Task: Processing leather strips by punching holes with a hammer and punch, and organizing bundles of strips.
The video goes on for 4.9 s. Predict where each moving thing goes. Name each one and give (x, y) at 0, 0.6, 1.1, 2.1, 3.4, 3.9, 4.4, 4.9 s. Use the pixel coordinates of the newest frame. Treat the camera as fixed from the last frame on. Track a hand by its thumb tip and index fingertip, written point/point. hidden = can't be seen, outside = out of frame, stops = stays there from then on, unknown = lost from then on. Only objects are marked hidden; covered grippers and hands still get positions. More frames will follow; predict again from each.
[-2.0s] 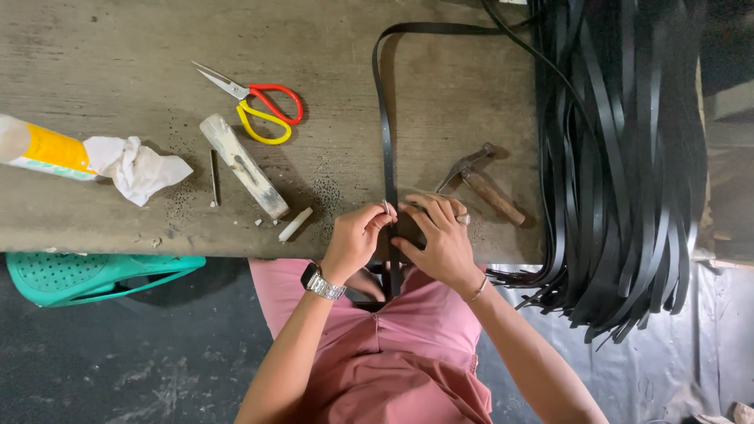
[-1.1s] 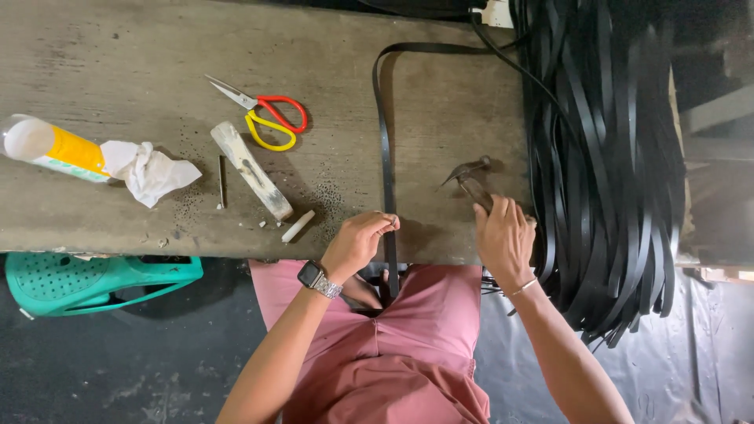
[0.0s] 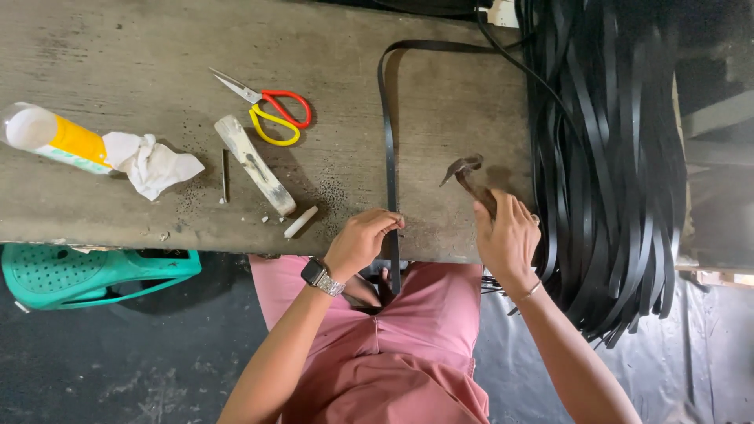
wooden-handled hammer: (475, 188) (478, 185) (478, 185) (478, 185) (475, 186) (431, 217) (428, 214) (465, 180)
thin metal hole punch: (399, 221) (373, 193) (379, 196) (381, 203) (393, 211) stops
left hand: (394, 222)/(400, 227) (372, 193)/(380, 199) (377, 196)/(385, 201) (383, 203)/(391, 207) (389, 213)/(397, 216) (392, 217)/(396, 220) (393, 217)/(395, 223) (395, 215)/(400, 218)
right hand: (477, 205)/(490, 196) (390, 244)/(398, 218) (417, 261)/(412, 254) (387, 247)/(394, 211) (477, 205)/(490, 192) (434, 240)/(448, 235) (433, 238)/(444, 230) (453, 210)/(460, 188)

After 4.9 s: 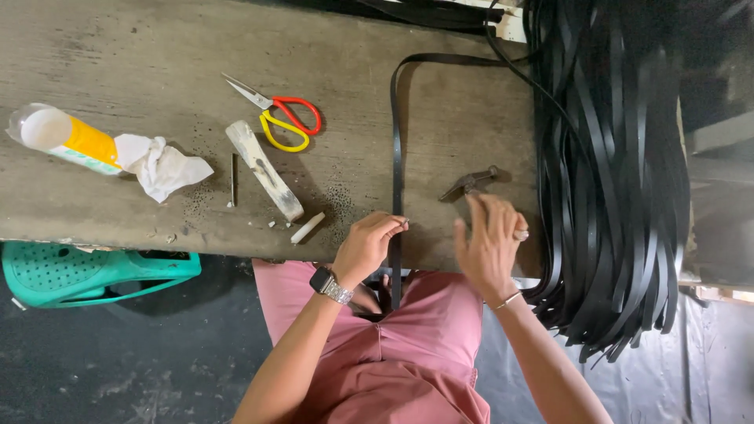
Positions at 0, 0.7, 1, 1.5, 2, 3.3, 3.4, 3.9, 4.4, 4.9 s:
wooden-handled hammer: (474, 192) (480, 199) (480, 199) (480, 199) (480, 199) (446, 215) (426, 215) (464, 192) (473, 197) (473, 197)
thin metal hole punch: (404, 223) (379, 202) (384, 204) (387, 205) (392, 209) (399, 216) (397, 217) (399, 216) (376, 196) (382, 203)
left hand: (403, 224)/(407, 227) (379, 202)/(386, 205) (385, 205)/(391, 210) (388, 209)/(395, 213) (393, 211)/(397, 216) (390, 222)/(404, 219) (387, 221)/(403, 217) (394, 220)/(403, 221) (375, 197)/(383, 204) (383, 206)/(392, 212)
right hand: (460, 221)/(468, 199) (397, 249)/(403, 236) (391, 255)/(403, 222) (391, 254)/(401, 221) (392, 255)/(402, 222) (450, 243)/(457, 248) (431, 240)/(449, 246) (461, 218)/(468, 196) (391, 246)/(398, 221) (388, 252)/(401, 225)

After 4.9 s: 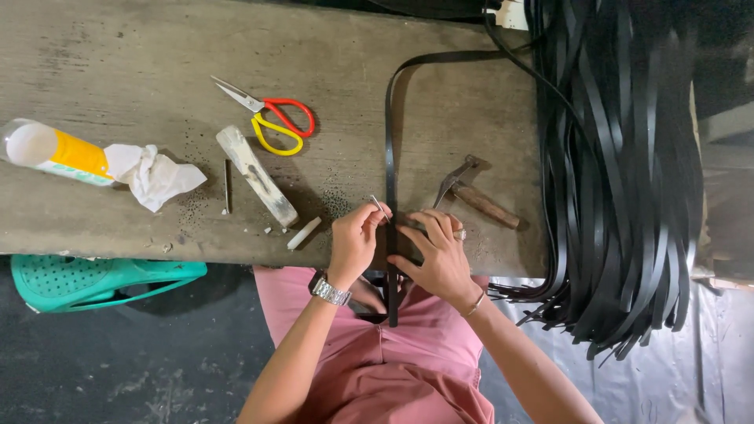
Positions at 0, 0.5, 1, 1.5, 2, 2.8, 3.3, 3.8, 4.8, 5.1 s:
wooden-handled hammer: (474, 197) (474, 197) (469, 196) (427, 218) (427, 216) (475, 195) (475, 195) (475, 195) (475, 195) (482, 195)
thin metal hole punch: (379, 207) (385, 208) (394, 213) (394, 215) (395, 217) (385, 207) (380, 207) (384, 208) (395, 214) (397, 216)
right hand: (387, 257)/(400, 229) (390, 257)/(401, 229) (472, 210)/(488, 199) (428, 241)/(443, 242) (437, 239)/(452, 246) (389, 241)/(396, 211) (390, 255)/(400, 218) (389, 255)/(400, 218) (442, 216)/(460, 187) (477, 211)/(492, 205)

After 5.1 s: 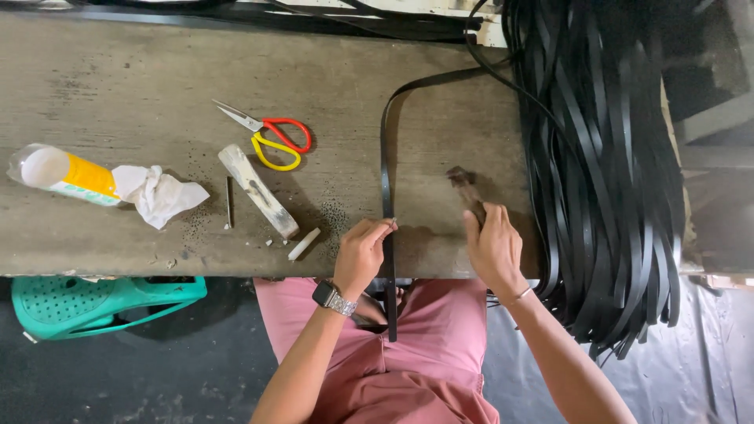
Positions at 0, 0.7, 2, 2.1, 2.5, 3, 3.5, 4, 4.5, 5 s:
wooden-handled hammer: (470, 196) (467, 232) (461, 196) (461, 196) (461, 196) (461, 196) (459, 193) (434, 221) (458, 198) (464, 196)
thin metal hole punch: (392, 223) (394, 224) (374, 215) (375, 217) (381, 217) (385, 221) (389, 226) (391, 228) (391, 228) (388, 222)
right hand: (468, 215)/(483, 210) (464, 253)/(476, 253) (383, 263)/(391, 228) (384, 262)/(391, 229) (384, 263)/(392, 230) (385, 263)/(393, 231) (463, 207)/(473, 207) (447, 247)/(460, 245) (460, 217)/(476, 211) (385, 251)/(394, 228)

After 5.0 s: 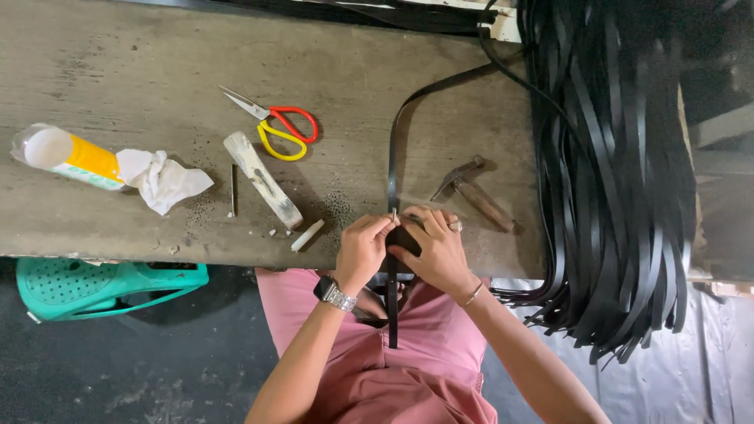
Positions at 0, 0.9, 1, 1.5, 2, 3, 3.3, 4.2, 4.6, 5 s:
right hand: (390, 246)/(400, 223) (390, 255)/(401, 224) (390, 254)/(401, 225) (400, 240)/(412, 217) (468, 217)/(485, 228) (465, 213)/(477, 201) (413, 231)/(417, 213) (386, 262)/(398, 226) (388, 263)/(398, 226) (459, 217)/(485, 188)

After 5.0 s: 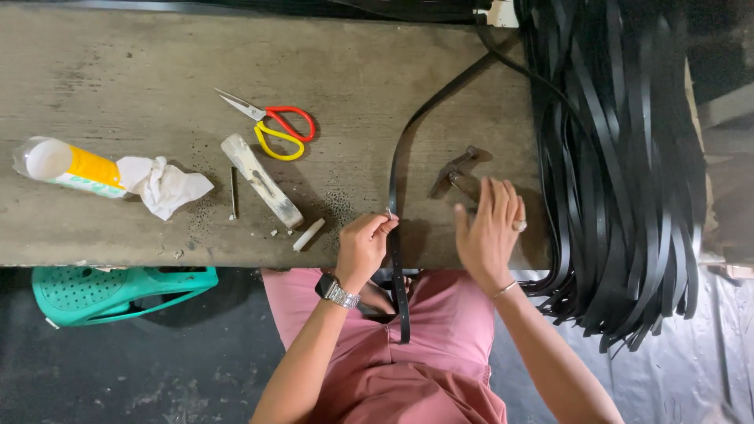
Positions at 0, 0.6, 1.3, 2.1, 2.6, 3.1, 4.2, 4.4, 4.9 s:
wooden-handled hammer: (464, 184) (429, 218) (453, 194) (467, 184) (467, 184) (467, 184) (428, 218) (473, 218) (469, 186)
thin metal hole punch: (390, 214) (397, 220) (396, 220) (370, 197) (382, 206) (386, 208) (397, 220) stops
left hand: (397, 220)/(395, 224) (396, 221)/(395, 226) (395, 221)/(393, 230) (376, 203)/(381, 207) (390, 211)/(390, 214) (395, 215)/(392, 217) (395, 224)/(396, 227) stops
right hand: (459, 210)/(484, 179) (434, 242)/(448, 239) (457, 212)/(469, 209) (393, 247)/(399, 221) (394, 253)/(400, 226) (394, 253)/(403, 229) (437, 244)/(453, 234) (470, 244)/(477, 234) (472, 205)/(482, 186)

